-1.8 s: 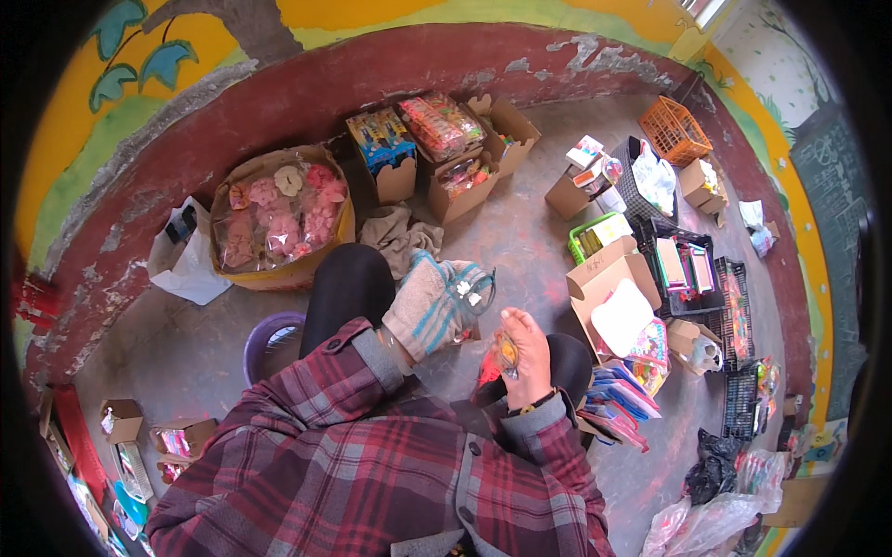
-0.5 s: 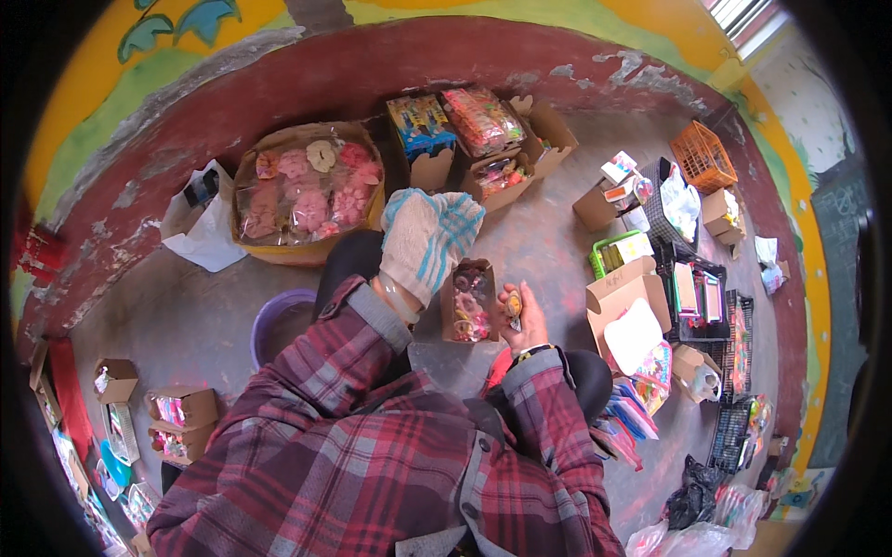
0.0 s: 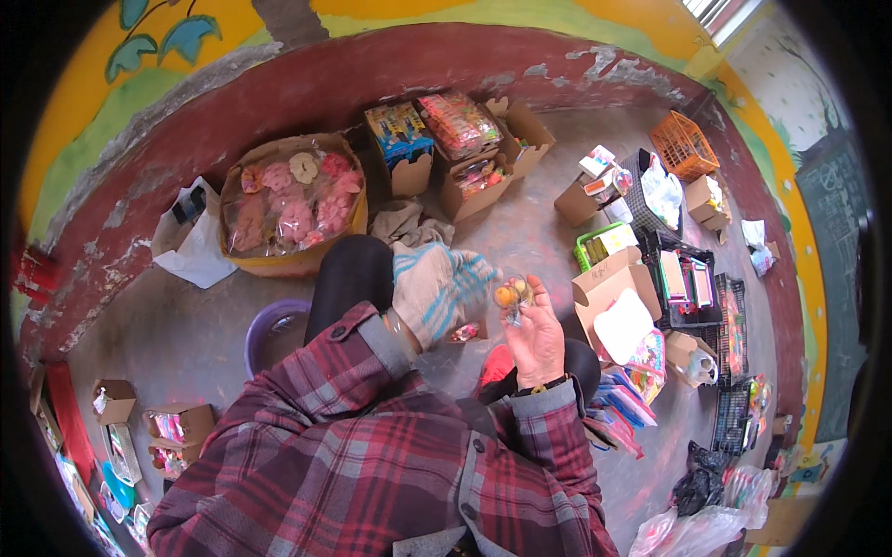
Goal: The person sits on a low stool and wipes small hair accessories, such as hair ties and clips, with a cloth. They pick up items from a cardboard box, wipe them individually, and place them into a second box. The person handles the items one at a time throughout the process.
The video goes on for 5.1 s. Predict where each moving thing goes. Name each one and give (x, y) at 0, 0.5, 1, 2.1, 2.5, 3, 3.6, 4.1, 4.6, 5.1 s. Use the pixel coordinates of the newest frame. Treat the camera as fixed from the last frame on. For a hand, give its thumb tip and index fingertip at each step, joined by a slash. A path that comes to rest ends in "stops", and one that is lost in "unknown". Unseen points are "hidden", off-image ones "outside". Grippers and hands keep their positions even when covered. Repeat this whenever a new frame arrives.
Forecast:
beige cloth with blue stripes: (438, 287) (443, 292) (447, 292) (440, 286) (444, 288) (392, 246) (414, 268) (442, 275) (443, 286) (403, 256)
yellow plush hair tie: (513, 292) (513, 292) (524, 324) (519, 343) (487, 322) (489, 350) (501, 285) (493, 289) (482, 299) (494, 304)
hair tie with silver beads: (513, 315) (528, 302) (512, 299) (480, 289) (469, 285) hidden hidden hidden hidden hidden
left hand: (451, 252)/(476, 259) (448, 251)/(475, 264) (469, 261)/(482, 270) (458, 254)/(463, 262) (449, 253)/(477, 250) (424, 242)/(423, 236) (439, 258)/(441, 247) (462, 242)/(490, 253) (451, 245)/(484, 261) (387, 213)/(423, 212)
right hand: (525, 304)/(531, 278) (529, 301)/(535, 283) (512, 308)/(519, 296) (526, 304)/(516, 296) (469, 308)/(478, 299) (474, 310)/(478, 312) (512, 297)/(504, 277) (499, 296)/(487, 287) (483, 305)/(477, 291) (498, 304)/(494, 302)

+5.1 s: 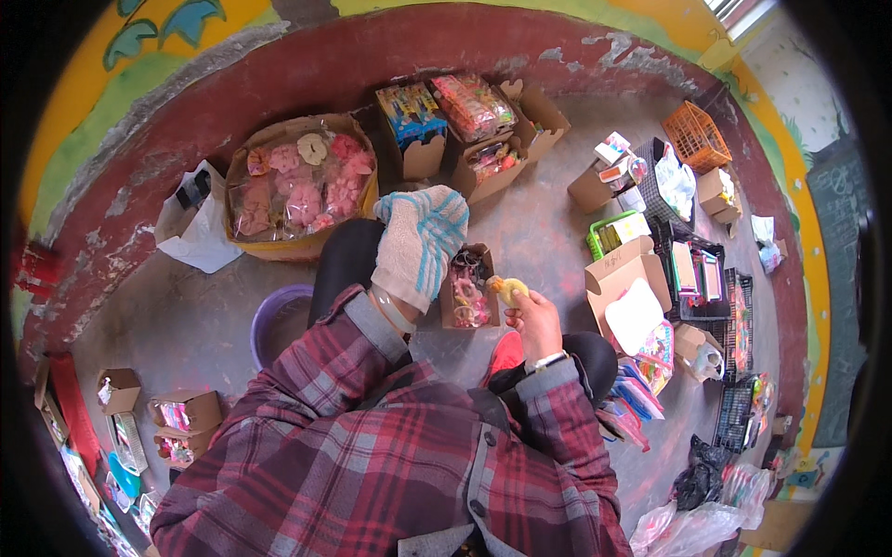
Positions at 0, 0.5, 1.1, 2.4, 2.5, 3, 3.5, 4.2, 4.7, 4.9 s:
beige cloth with blue stripes: (420, 241) (429, 246) (460, 263) (515, 283) (506, 284) (505, 286) (501, 286) (491, 296) (488, 292) (470, 287)
yellow plush hair tie: (510, 291) (481, 289) stops
fluffy lavender scrunchie: hidden hidden hidden hidden hidden (512, 418) (564, 420) (613, 382) (572, 357) (554, 346)
lime green hair clip: hidden hidden hidden hidden hidden (521, 420) (574, 430) (563, 374) (543, 296) (532, 299)
purple spiral hair tie: hidden hidden hidden hidden hidden hidden (554, 443) (594, 423) (518, 339) (503, 340)
left hand: (404, 196)/(442, 195) (429, 201)/(459, 205) (474, 221)/(497, 229) (530, 306)/(544, 281) (524, 307)/(535, 281) (531, 304)/(536, 282) (528, 289)/(534, 274) (519, 283)/(537, 283) (531, 289)/(531, 287) (511, 288)/(509, 276)
right hand: (515, 292)/(510, 289) (507, 296)/(501, 293) (600, 420)/(595, 415) (501, 423)/(518, 420) (502, 423)/(518, 421) (512, 418)/(516, 420) (569, 428)/(567, 430) (608, 384)/(597, 365) (526, 305)/(524, 309) (512, 307)/(508, 305)

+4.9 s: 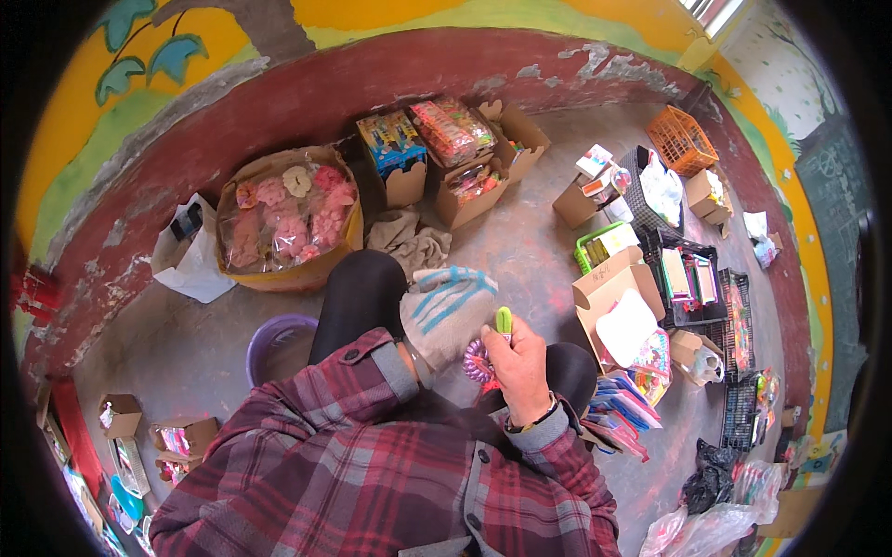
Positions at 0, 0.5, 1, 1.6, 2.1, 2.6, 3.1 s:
beige cloth with blue stripes: (446, 312) (445, 317) (364, 254) (378, 265) (405, 280) (449, 314) (433, 300)
fluffy lavender scrunchie: (531, 365) (480, 339) (504, 312) (452, 303) (452, 303) hidden hidden
lime green hair clip: (505, 320) (519, 323) (531, 312) (492, 302) (522, 301) (493, 303) hidden
purple spiral hair tie: (478, 362) (496, 365) (518, 348) (480, 326) (500, 324) (494, 348) (502, 347)
left hand: (486, 311)/(484, 299) (471, 284)/(486, 306) (352, 210)/(388, 215) (368, 219)/(394, 224) (402, 236)/(435, 250) (485, 281)/(506, 301) (445, 264)/(451, 282)
right hand: (485, 330)/(482, 327) (503, 334)/(502, 329) (519, 321)/(518, 320) (480, 303)/(479, 304) (532, 304)/(512, 293) (492, 318)/(501, 302) (520, 315)/(501, 323)

